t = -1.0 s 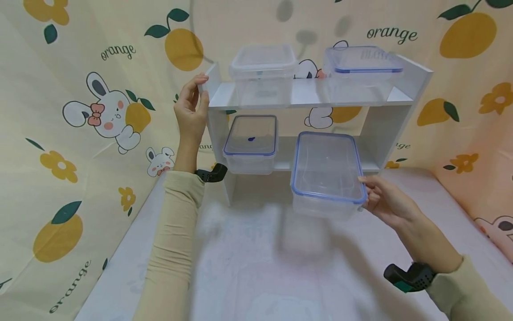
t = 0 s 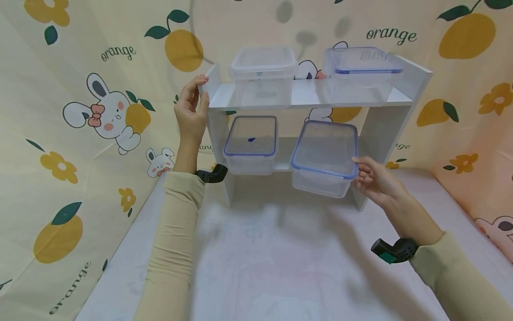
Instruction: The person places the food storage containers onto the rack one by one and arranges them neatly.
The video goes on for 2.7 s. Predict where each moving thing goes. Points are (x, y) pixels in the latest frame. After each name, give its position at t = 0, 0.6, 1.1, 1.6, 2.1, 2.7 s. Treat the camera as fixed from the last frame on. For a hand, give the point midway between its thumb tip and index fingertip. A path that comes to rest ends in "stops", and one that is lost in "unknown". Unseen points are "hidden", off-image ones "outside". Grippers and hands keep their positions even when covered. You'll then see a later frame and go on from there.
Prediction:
right hand: (358, 159) (362, 163) (366, 173) (359, 182) (336, 188) (313, 184)

